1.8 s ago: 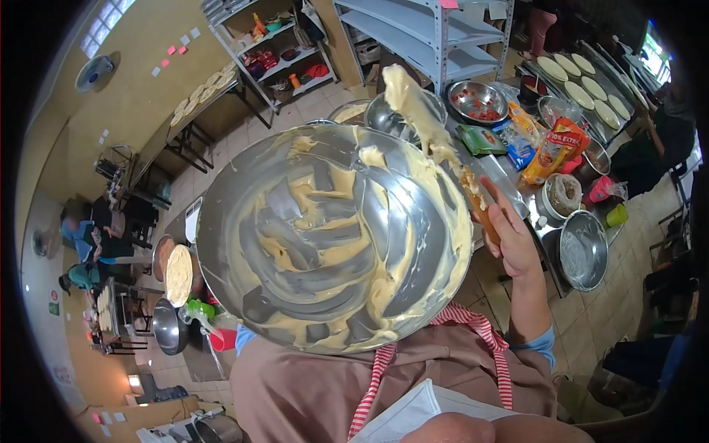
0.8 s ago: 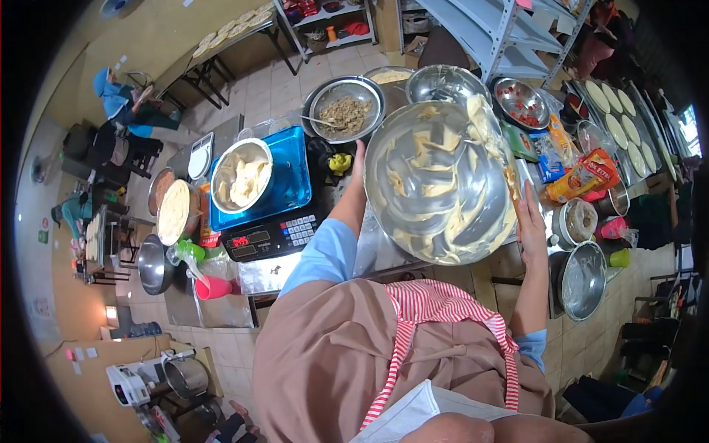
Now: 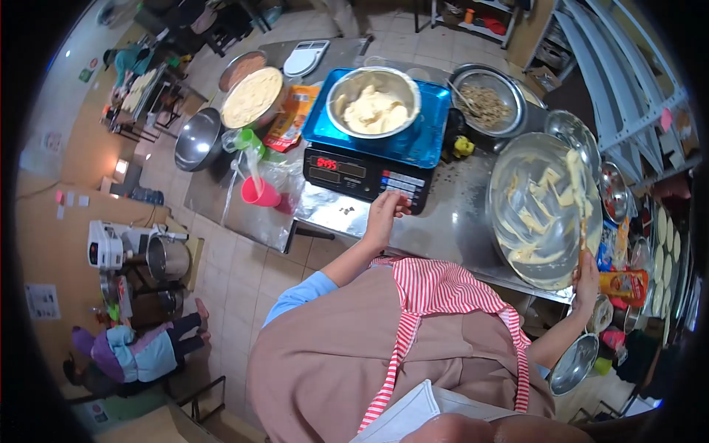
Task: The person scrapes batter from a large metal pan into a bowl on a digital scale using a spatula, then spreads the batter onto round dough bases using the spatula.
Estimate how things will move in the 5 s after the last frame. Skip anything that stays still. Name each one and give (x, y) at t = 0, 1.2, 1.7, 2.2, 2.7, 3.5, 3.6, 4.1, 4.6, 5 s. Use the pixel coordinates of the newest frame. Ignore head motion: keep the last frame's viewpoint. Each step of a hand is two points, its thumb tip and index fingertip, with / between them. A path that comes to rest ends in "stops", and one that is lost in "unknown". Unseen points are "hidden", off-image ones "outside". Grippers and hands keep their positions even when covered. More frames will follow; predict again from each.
spatula with wooden handle: (582, 210) (360, 118) (386, 126) (389, 116) (398, 110) (368, 112) (365, 113) (379, 125) (395, 108) (399, 110)
left hand: (396, 191)/(405, 198) (311, 118)/(323, 116) (299, 119)/(315, 116) (253, 135)/(270, 129) (255, 134)/(273, 128) (292, 112)/(316, 109) (294, 109)/(320, 107) (291, 109)/(313, 108) (249, 131)/(267, 122) (250, 130)/(270, 122)
right hand: (587, 251)/(580, 246) (391, 138)/(395, 124) (416, 141)/(415, 140) (417, 138)/(415, 140) (427, 134)/(427, 135) (397, 129)/(405, 126) (393, 132)/(401, 127) (412, 146)/(412, 141) (422, 137)/(421, 136) (433, 134)/(435, 130)

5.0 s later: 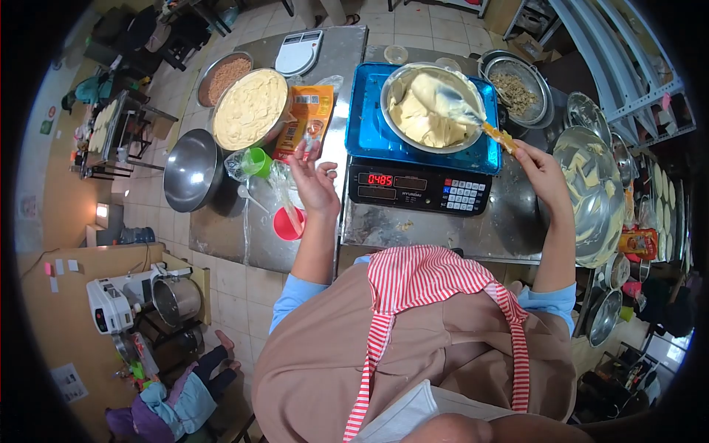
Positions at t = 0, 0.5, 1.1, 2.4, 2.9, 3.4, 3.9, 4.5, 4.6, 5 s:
spatula with wooden handle: (474, 120) (459, 135) (456, 136) (461, 125) (450, 130) (447, 138) (461, 128) (451, 138) (452, 139) (470, 121)
left hand: (287, 157)/(307, 141) (357, 136)/(380, 130) (357, 134)/(379, 128) (295, 149)/(316, 134) (327, 138)/(352, 127) (353, 131)/(376, 123) (352, 129)/(374, 123) (355, 123)/(374, 117) (355, 123)/(374, 117) (318, 155)/(340, 143)
right hand: (520, 150)/(513, 142) (505, 152)/(504, 145) (501, 158)/(498, 149) (508, 152)/(506, 141) (494, 161)/(493, 142) (492, 169)/(491, 159) (502, 153)/(494, 148) (496, 162)/(493, 155) (495, 161)/(491, 154) (507, 155)/(493, 155)

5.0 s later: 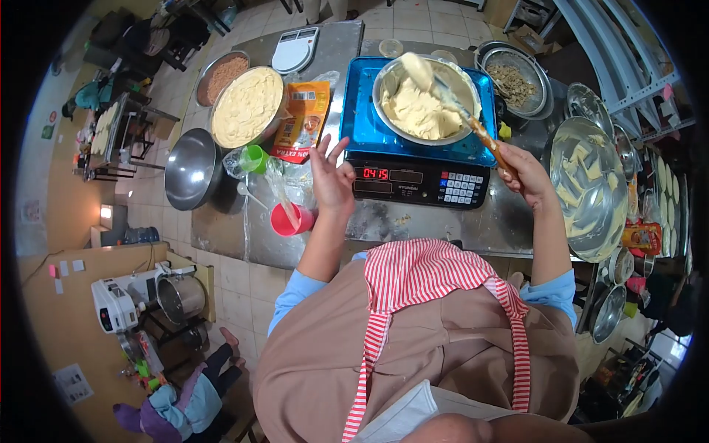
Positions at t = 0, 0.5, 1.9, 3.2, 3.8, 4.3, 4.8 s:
spatula with wooden handle: (462, 112) (568, 154) (597, 307) (602, 318) (584, 293) (608, 278) (612, 203)
left hand: (309, 149)/(332, 137) (430, 207)/(441, 219) (536, 221)/(541, 224) (539, 229)/(549, 236) (539, 224)/(547, 231) (532, 233)/(538, 239) (411, 165)/(407, 157)
right hand: (501, 146)/(487, 146) (584, 201)/(571, 190) (600, 346)/(609, 331) (590, 352)/(601, 342) (579, 329)/(590, 320) (583, 322)/(597, 305) (567, 251)/(564, 236)

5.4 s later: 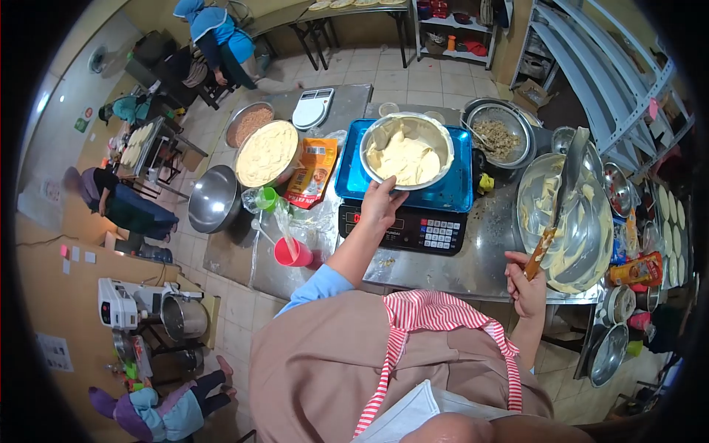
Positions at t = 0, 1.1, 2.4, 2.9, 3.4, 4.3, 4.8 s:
spatula with wooden handle: (557, 208) (261, 276) (124, 266) (118, 215) (126, 182) (136, 157) (135, 143)
small steel bowl of batter: (407, 151) (273, 375) (127, 295) (118, 241) (128, 197) (129, 160) (134, 154)
left hand: (395, 178)/(390, 171) (269, 402)/(277, 380) (128, 312)/(131, 305) (114, 255)/(119, 249) (125, 208)/(127, 206) (124, 168)/(129, 165) (130, 160)/(135, 160)
right hand: (512, 267)/(509, 253) (283, 348)/(270, 332) (133, 262)/(133, 257) (124, 213)/(123, 208) (132, 177)/(132, 175) (140, 153)/(141, 154) (141, 138)/(142, 139)

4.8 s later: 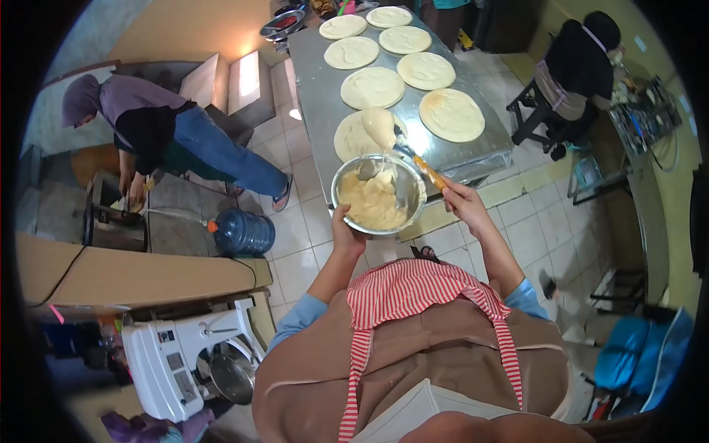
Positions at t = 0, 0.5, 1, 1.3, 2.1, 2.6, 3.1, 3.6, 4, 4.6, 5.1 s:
spatula with wooden handle: (410, 154) (395, 152) (411, 153) (410, 143) (398, 105) (391, 78) (390, 98) (390, 87) (401, 97) (446, 100) (477, 102)
small steel bowl of batter: (378, 195) (338, 218) (330, 186) (365, 147) (367, 87) (347, 97) (329, 114) (342, 97) (374, 83) (422, 89) (430, 127)
left hand: (348, 206)/(360, 196) (321, 246)/(323, 230) (318, 216)/(314, 203) (350, 178)/(331, 160) (345, 101)/(348, 97) (330, 109)/(334, 107) (312, 128)/(314, 126) (330, 115)/(315, 110) (358, 102)/(341, 88) (401, 96)/(401, 96) (417, 140)/(410, 137)
right hand: (443, 190)/(439, 178) (436, 169)/(422, 157) (459, 171)/(449, 166) (459, 158)/(449, 146) (435, 118)/(426, 118) (426, 89)/(418, 89) (426, 113)/(414, 104) (436, 99)/(427, 90) (438, 105)/(430, 101) (481, 112)/(468, 114) (511, 121)/(503, 112)

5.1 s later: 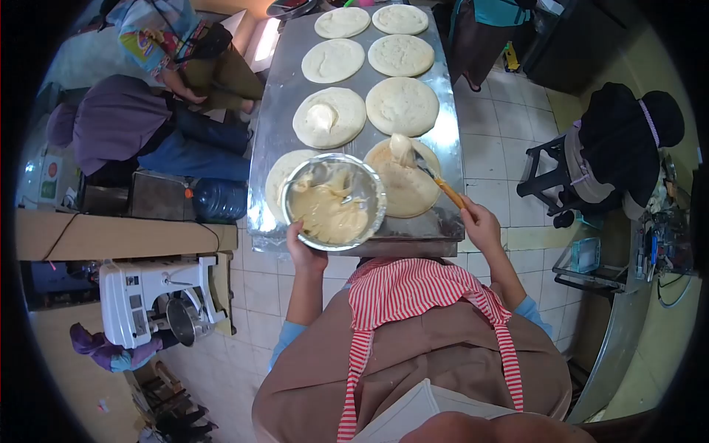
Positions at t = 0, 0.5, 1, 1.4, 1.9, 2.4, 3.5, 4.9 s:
spatula with wooden handle: (430, 173) (422, 208) (422, 192) (409, 204) (390, 180) (413, 108) (441, 137) (498, 93)
small steel bowl of batter: (333, 202) (309, 209) (342, 183) (386, 181) (363, 154) (340, 147) (363, 150) (471, 67)
left hand: (300, 221)/(311, 206) (283, 237)/(288, 218) (316, 218)/(307, 195) (361, 224)/(332, 171) (326, 175)/(336, 158) (305, 156)/(322, 147) (342, 182)/(325, 161) (456, 80)/(452, 77)
right hand: (463, 211)/(461, 195) (463, 234)/(452, 219) (472, 224)/(465, 205) (454, 229)/(445, 217) (430, 207)/(416, 202) (442, 141)/(439, 134) (488, 174)/(479, 160) (535, 110)/(520, 112)

